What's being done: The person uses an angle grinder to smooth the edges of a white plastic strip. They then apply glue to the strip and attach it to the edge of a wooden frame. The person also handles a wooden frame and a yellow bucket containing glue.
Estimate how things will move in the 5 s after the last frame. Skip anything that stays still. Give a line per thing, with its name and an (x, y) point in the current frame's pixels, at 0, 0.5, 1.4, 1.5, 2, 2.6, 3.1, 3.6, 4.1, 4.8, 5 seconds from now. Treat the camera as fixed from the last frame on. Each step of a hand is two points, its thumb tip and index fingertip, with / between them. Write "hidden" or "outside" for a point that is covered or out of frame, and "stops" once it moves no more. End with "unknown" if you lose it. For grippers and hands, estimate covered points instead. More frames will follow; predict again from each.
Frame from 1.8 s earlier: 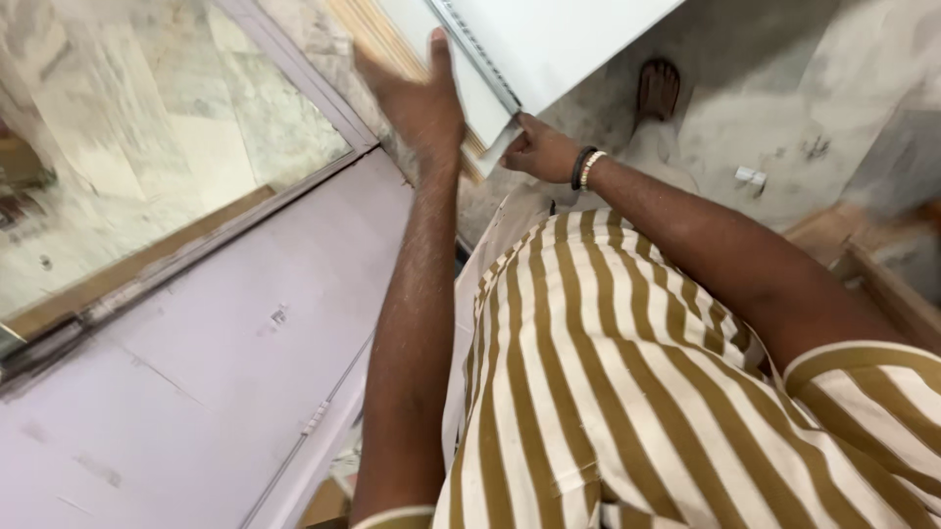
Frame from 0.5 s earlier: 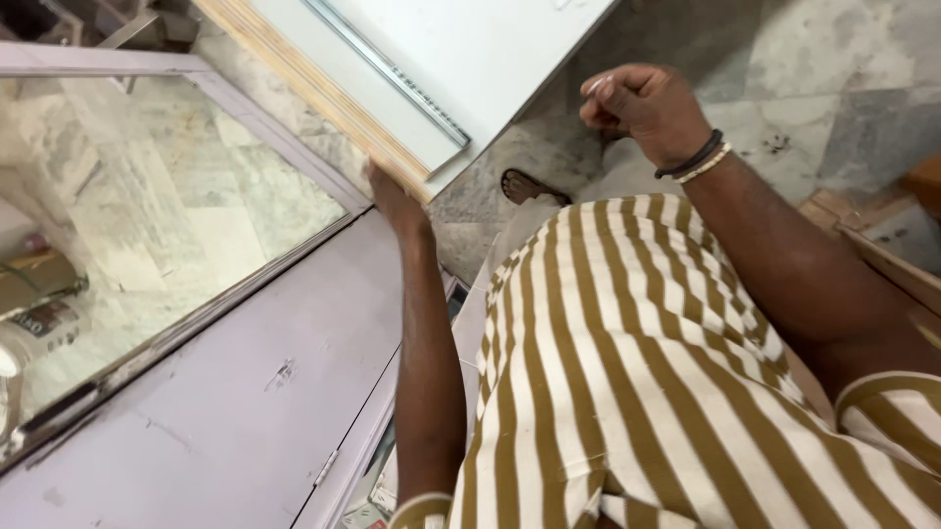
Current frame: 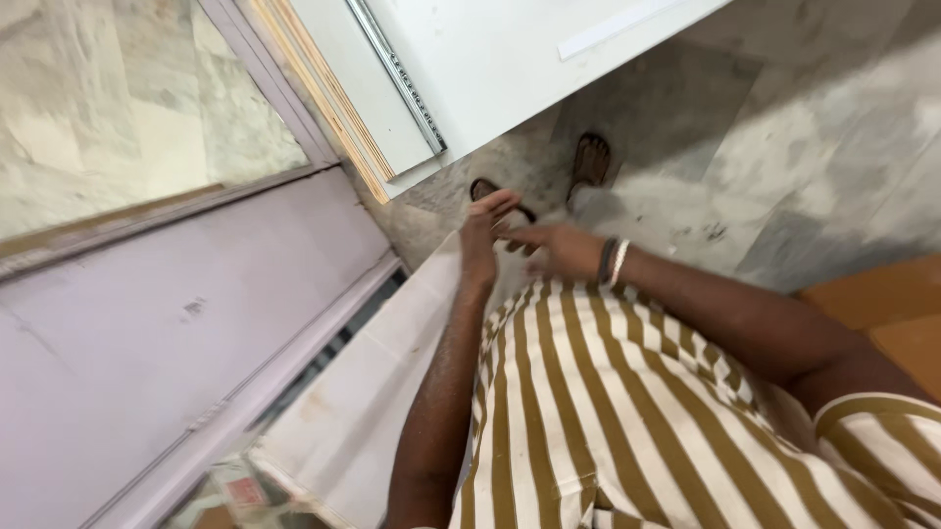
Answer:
left hand: (475, 204)/(509, 193) (552, 233)/(552, 180) (867, 149)/(875, 142) outside/(908, 128) (529, 173)/(510, 101) (444, 117)/(429, 82) (434, 108)/(426, 102) (422, 106)/(415, 107) (430, 160)/(362, 103) (416, 172)/(402, 151) (416, 170)/(401, 151)
right hand: (523, 272)/(500, 232) (598, 307)/(574, 216) outside/(888, 130) (935, 163)/(875, 102) (584, 135)/(578, 164) (462, 209)/(465, 181) (451, 201)/(458, 150) (431, 228)/(435, 179) (450, 224)/(448, 133) (470, 207)/(451, 139) (461, 192)/(455, 132)

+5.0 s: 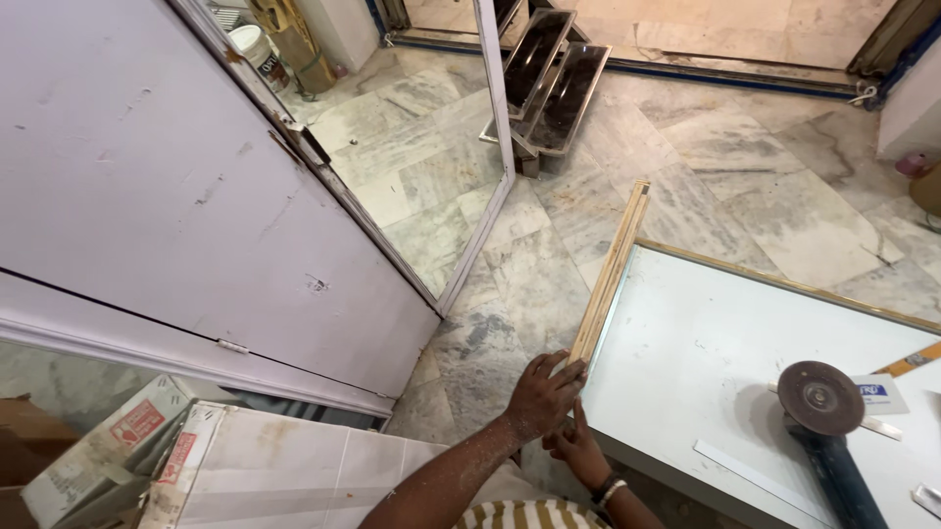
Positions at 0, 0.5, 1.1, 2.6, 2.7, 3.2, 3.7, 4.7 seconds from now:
white plastic edging strip: (772, 486) (772, 486) (772, 486) (772, 486) (772, 486) (772, 486) (794, 498) (666, 392)
left hand: (574, 393)/(579, 375) (577, 398)/(582, 379) (575, 398)/(580, 377) outside outside (579, 442)/(581, 471) (554, 428)/(563, 440) (627, 468)/(626, 464)
right hand: (552, 431)/(580, 397) (561, 434)/(584, 406) (547, 428)/(579, 400) (662, 489)/(657, 475) (668, 512)/(670, 503) (696, 483)/(707, 447) (706, 449)/(704, 441) (740, 379)/(729, 377)

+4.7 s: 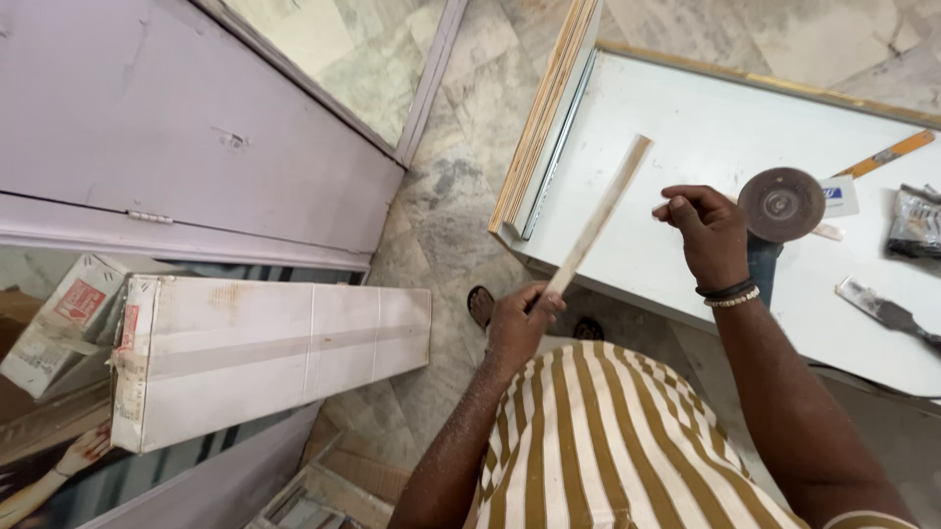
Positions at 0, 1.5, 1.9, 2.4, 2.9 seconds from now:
white plastic edging strip: (600, 216) (546, 153) (550, 137) (544, 144) (555, 150)
left hand: (556, 294)/(559, 290) (510, 255)/(525, 262) (514, 245)/(526, 253) (518, 238)/(525, 242) (497, 248)/(481, 255)
right hand: (679, 195)/(669, 193) (580, 74)/(586, 90) (572, 69)/(584, 90) (578, 70)/(589, 83) (577, 68)/(595, 87)

